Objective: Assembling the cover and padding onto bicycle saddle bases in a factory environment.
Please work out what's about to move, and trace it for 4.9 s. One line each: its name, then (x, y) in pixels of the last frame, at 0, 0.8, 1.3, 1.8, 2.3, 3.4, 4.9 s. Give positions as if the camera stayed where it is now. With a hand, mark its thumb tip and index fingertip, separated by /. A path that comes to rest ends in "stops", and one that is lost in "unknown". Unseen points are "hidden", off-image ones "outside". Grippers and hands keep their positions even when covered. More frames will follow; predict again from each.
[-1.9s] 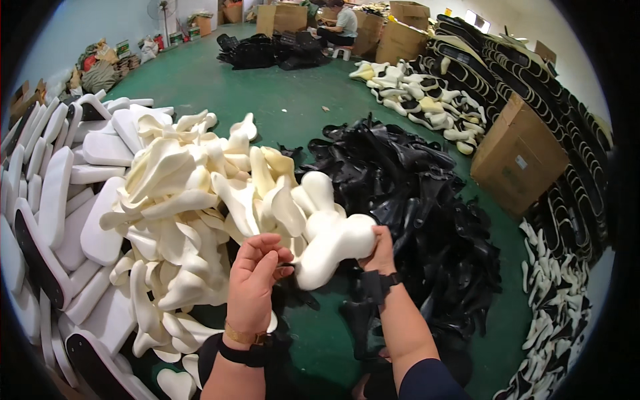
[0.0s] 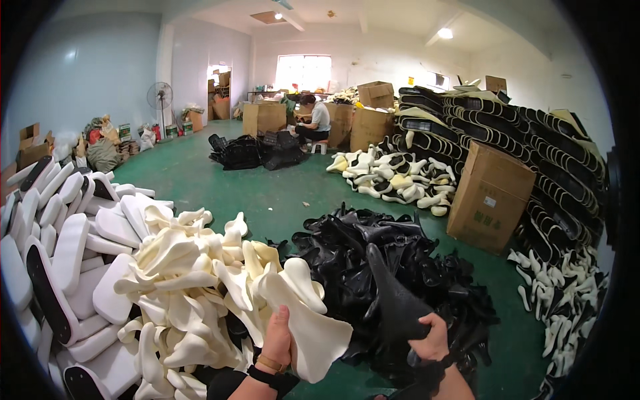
cream foam saddle pad: (309, 331) (337, 335) (336, 346) (335, 349) (331, 354) (328, 341) hidden
black plastic saddle base: (396, 303) (366, 312) (353, 322) (350, 325) (344, 328) (332, 333) hidden
left hand: (281, 306)/(296, 301) (308, 312)/(327, 310) (309, 314)/(331, 310) (308, 315)/(332, 312) (313, 314)/(332, 313) (314, 318)/(321, 313) (233, 281)/(235, 273)
right hand: (410, 330)/(414, 318) (390, 345)/(385, 330) (362, 360)/(360, 341) (353, 364)/(353, 344) (333, 367)/(337, 344) (364, 342)/(364, 332) (557, 318)/(557, 314)

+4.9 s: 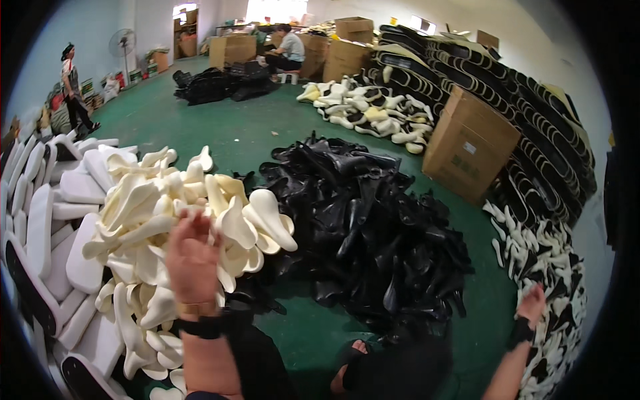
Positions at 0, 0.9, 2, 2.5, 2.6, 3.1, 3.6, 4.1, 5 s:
cream foam saddle pad: hidden (189, 220) (313, 310) (312, 294) (312, 296) (310, 306) (319, 302) (335, 284) (319, 289)
black plastic saddle base: hidden (365, 311) (384, 253) (331, 270) (329, 271) (324, 274) (324, 275) (323, 277) (308, 281)
left hand: (185, 225)/(187, 214) (207, 254)/(190, 237) (274, 259)/(289, 258) (268, 254)/(281, 244) (269, 255)/(281, 244) (267, 259)/(282, 251) (294, 265)/(301, 258) (297, 278)/(294, 265) (287, 274)/(291, 264)
right hand: (537, 287)/(537, 283) (352, 298)/(358, 295) (410, 265)/(397, 257) (357, 311)/(350, 291) (349, 315)/(343, 294) (333, 323)/(328, 300) (317, 318)/(319, 295) (311, 325)/(314, 299) (334, 295)/(325, 291)

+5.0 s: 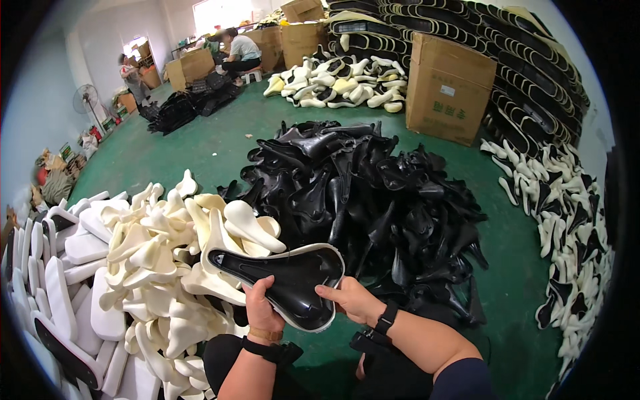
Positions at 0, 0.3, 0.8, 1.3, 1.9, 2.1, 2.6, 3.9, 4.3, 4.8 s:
cream foam saddle pad: (288, 290) (295, 297) (301, 306) hidden hidden hidden hidden hidden hidden hidden
black plastic saddle base: (290, 280) (297, 284) (302, 292) hidden hidden hidden hidden hidden hidden hidden
cream foam saddle pad: hidden hidden hidden hidden hidden hidden hidden (265, 296) (303, 317) (307, 308)
black plastic saddle base: hidden hidden hidden hidden hidden hidden (348, 275) (347, 263) (335, 251) (326, 244)
left hand: (268, 278)/(272, 266) (240, 264)/(259, 254) (232, 261)/(226, 254) (263, 257)/(262, 248) (150, 285)/(149, 275) (192, 295)/(191, 290) (245, 303)/(249, 295) (201, 261)/(226, 250) (290, 290)/(293, 261) (293, 287)/(293, 256)
right hand: (317, 289)/(311, 286) (330, 288)/(321, 284) (341, 297)/(333, 283) (566, 240)/(563, 237) (413, 220)/(411, 216) (369, 250)/(367, 241) (359, 257)/(362, 250) (364, 245)/(355, 248) stops

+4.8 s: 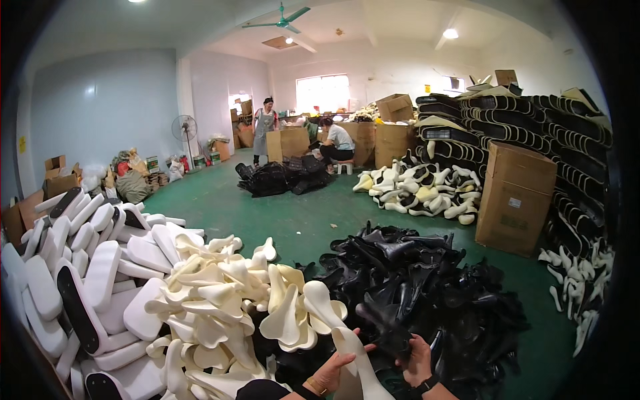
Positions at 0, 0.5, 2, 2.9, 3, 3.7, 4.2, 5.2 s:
cream foam saddle pad: (358, 374) (362, 375) (352, 362) stops
black plastic saddle base: (387, 330) (376, 343) (462, 302) (439, 317) (437, 317) (422, 328) (416, 330) (399, 337)
left hand: (356, 353)/(359, 333) (343, 347)/(355, 340) (319, 333)/(333, 332) (314, 331)/(332, 333) (314, 331)/(332, 333) (316, 331)/(334, 330) stops
right hand: (414, 337)/(407, 335) (397, 342)/(391, 343) (468, 322)/(457, 319) (448, 330)/(438, 328) (447, 330)/(438, 328) (444, 327)/(437, 333) (441, 328)/(433, 331) (427, 335)/(422, 335)

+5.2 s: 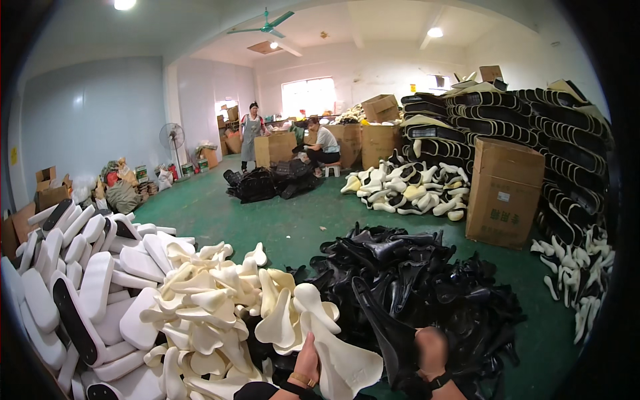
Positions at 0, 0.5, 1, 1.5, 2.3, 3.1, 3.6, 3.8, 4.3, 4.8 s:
cream foam saddle pad: (343, 362) (342, 364) (340, 365) (339, 367) (339, 366) (333, 370) (333, 377) (333, 377) (340, 369) (345, 372)
black plastic saddle base: (390, 335) (381, 341) (378, 343) (375, 345) (374, 345) (358, 360) (350, 359) (350, 359) (347, 362) (349, 366)
left hand: (312, 334)/(328, 333) (313, 334)/(330, 333) (314, 335)/(329, 334) (315, 335)/(330, 336) (315, 336)/(330, 336) (312, 333)/(331, 330) (316, 335)/(336, 332) (317, 334)/(338, 332) (342, 342)/(337, 334) (338, 346)/(336, 340)
right hand: (418, 332)/(413, 332) (411, 338)/(407, 337) (407, 339)/(403, 339) (405, 341)/(401, 340) (404, 342)/(400, 343) (388, 351)/(387, 348) (379, 352)/(379, 349) (378, 352)/(379, 349) (374, 356)/(375, 350) (373, 354)/(375, 347)

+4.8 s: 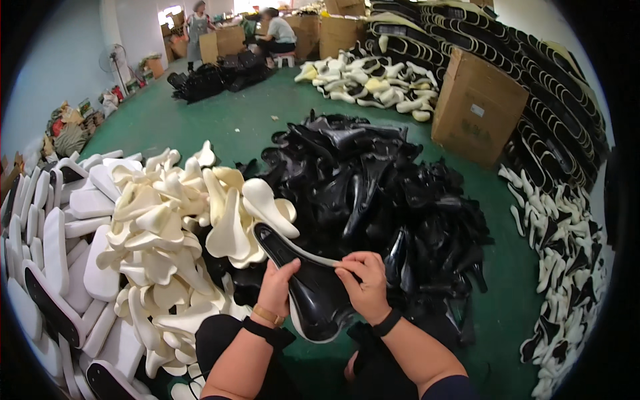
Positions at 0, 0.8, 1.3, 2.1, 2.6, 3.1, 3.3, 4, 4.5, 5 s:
cream foam saddle pad: (308, 295) (301, 284) (313, 303) hidden hidden hidden hidden hidden hidden hidden
black plastic saddle base: (312, 287) (304, 275) (319, 296) hidden hidden hidden hidden hidden hidden hidden
left hand: (296, 260)/(294, 253) (271, 247)/(278, 240) (270, 239)/(274, 231) (314, 268)/(320, 262) (327, 285)/(336, 283) (336, 298)/(339, 286) (332, 300)/(338, 281) (332, 305)/(337, 290) stops
right hand: (340, 272)/(342, 263) (337, 289)/(343, 256) (358, 304)/(350, 286) (430, 242)/(428, 234) (320, 291)/(314, 287) (334, 289)/(326, 285) (328, 297)/(321, 291) (326, 300)/(321, 295) (324, 303)/(319, 299) (327, 304)/(322, 300)

